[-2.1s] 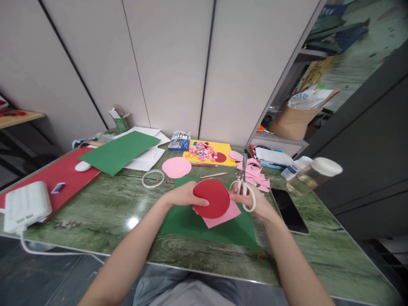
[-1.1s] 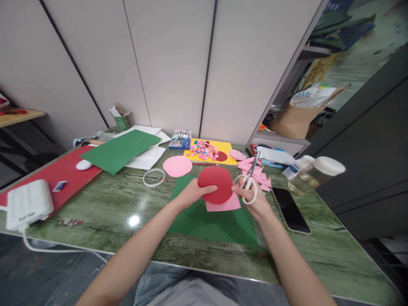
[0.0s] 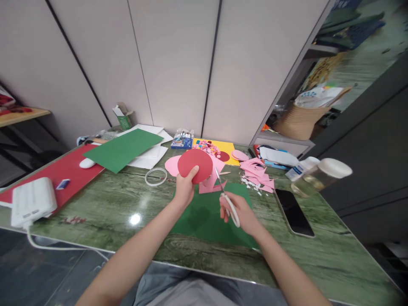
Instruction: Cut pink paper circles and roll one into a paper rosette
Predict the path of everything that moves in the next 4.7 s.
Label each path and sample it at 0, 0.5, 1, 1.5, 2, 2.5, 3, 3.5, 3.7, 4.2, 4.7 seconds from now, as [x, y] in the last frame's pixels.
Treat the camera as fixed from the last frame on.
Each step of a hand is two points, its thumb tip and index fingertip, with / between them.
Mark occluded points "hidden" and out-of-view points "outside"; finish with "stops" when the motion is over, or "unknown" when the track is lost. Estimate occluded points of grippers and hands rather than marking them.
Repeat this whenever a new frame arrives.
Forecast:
red paper circle: [195, 166] [199, 168] [201, 172] [201, 172] [201, 170] [200, 168] [200, 167] [202, 168] [201, 168] [200, 166] [202, 169]
pink paper piece: [210, 180] [214, 180] [221, 178] [221, 177] [220, 177] [219, 177] [217, 178] [218, 179] [217, 179] [216, 180] [219, 180]
left hand: [197, 168]/[196, 163] [200, 171]/[197, 165] [203, 175]/[200, 172] [203, 174]/[200, 170] [202, 173]/[199, 169] [202, 171]/[198, 166] [202, 170]/[199, 166] [203, 171]/[202, 167] [203, 171]/[201, 168] [201, 170]/[200, 169] [204, 172]/[203, 167]

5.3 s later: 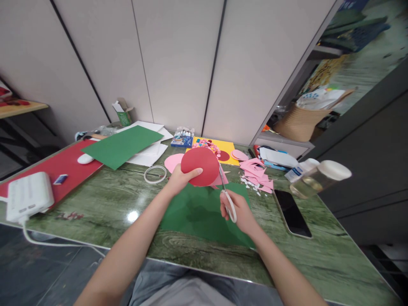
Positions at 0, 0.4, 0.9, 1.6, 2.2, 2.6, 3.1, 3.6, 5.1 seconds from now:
left hand: [201, 170]/[200, 162] [202, 172]/[201, 164] [203, 173]/[201, 165] [204, 174]/[203, 167] [204, 173]/[203, 167] [205, 174]/[204, 168] [204, 174]/[203, 170] [201, 173]/[201, 166] [198, 174]/[199, 165]

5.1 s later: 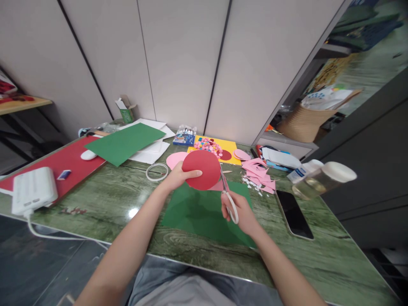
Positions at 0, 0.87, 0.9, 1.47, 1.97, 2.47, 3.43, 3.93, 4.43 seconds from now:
white-handled scissors: [226, 192] [243, 181] [242, 183] [269, 174] [262, 175] [244, 183] [246, 183] [249, 182] [251, 181]
red paper circle: [201, 170] [187, 153] [184, 153] [175, 150] [204, 170] [216, 186] [223, 180] stops
pink paper piece: [217, 185] hidden hidden hidden hidden hidden [210, 180] [200, 161] [181, 161]
pink paper offcut: hidden [208, 193] [208, 193] [249, 164] [259, 166] stops
left hand: [201, 173]/[202, 163] [188, 156]/[188, 152] [185, 154]/[185, 152] [176, 151]/[178, 150] [204, 171]/[203, 172] [217, 190]/[217, 188] [210, 181]/[216, 180] [196, 167]/[195, 167] [177, 164]/[175, 160]
right hand: [222, 195]/[224, 207] [232, 190]/[237, 187] [230, 193]/[236, 188] [253, 176]/[260, 176] [249, 176]/[255, 178] [229, 188]/[237, 188] [236, 184]/[239, 186] [236, 184]/[242, 184] [239, 182]/[244, 183]

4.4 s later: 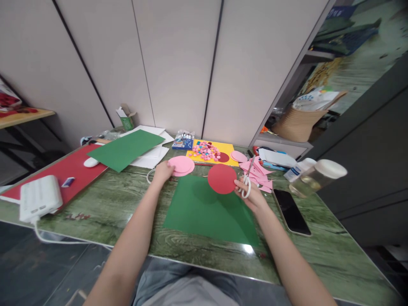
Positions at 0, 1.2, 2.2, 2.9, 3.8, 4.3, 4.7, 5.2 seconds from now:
white-handled scissors: [247, 181] [246, 178] [260, 173] [261, 173] [240, 182] [224, 190] [228, 189] [233, 188]
red paper circle: [222, 179] [184, 146] stops
pink paper circle: [239, 156] [239, 156] [239, 156] [240, 155] [214, 140] [205, 157] [211, 161] [214, 162]
left hand: [176, 167]/[174, 164] [184, 145]/[180, 139] [239, 159]/[243, 156] [241, 157]/[237, 149] [217, 146]/[212, 142] [208, 165]/[206, 160] [214, 168]/[211, 160] [218, 170]/[218, 167]
right hand: [235, 182]/[240, 183] [236, 180]/[241, 182] [249, 173]/[253, 176] [250, 172]/[254, 176] [234, 180]/[230, 187] [218, 191]/[219, 201] [223, 187]/[221, 197] [227, 186]/[225, 195]

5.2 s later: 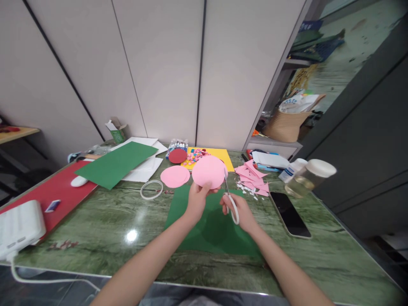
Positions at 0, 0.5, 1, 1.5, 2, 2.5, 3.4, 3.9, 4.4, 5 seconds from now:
left hand: [212, 181]/[213, 177] [211, 181]/[209, 172] [207, 179]/[203, 169] [211, 181]/[202, 170] [215, 184]/[207, 174] [213, 183]/[205, 171] [210, 184]/[206, 176] [209, 182]/[203, 172] stops

